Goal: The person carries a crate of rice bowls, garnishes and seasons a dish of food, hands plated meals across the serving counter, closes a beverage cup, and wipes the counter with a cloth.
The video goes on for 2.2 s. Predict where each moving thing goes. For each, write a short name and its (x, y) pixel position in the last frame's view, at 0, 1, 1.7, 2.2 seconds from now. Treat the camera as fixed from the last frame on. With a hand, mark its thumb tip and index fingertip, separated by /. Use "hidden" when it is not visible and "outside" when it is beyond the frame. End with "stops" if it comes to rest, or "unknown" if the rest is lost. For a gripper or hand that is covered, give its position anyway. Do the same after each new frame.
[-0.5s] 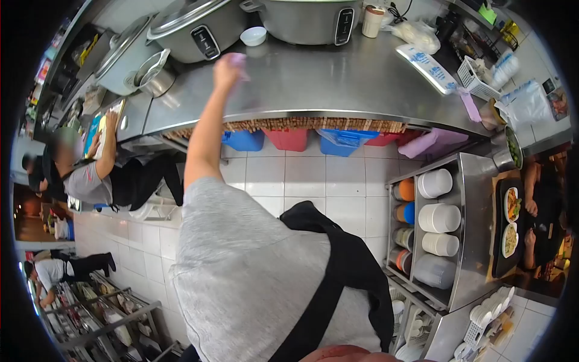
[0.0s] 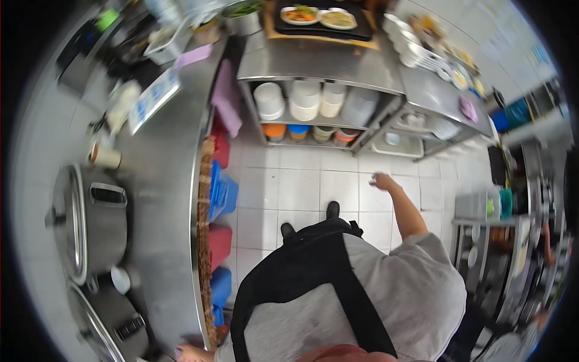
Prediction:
purple cleaning cloth: (468, 110) (469, 104) (399, 47) (313, 57)
left hand: (178, 339)/(171, 347) (280, 131)/(258, 118) (316, 138)/(295, 123) (321, 115)/(306, 93)
right hand: (367, 184)/(372, 179) (466, 103)/(472, 101) (384, 55)/(381, 45) (302, 78)/(294, 71)

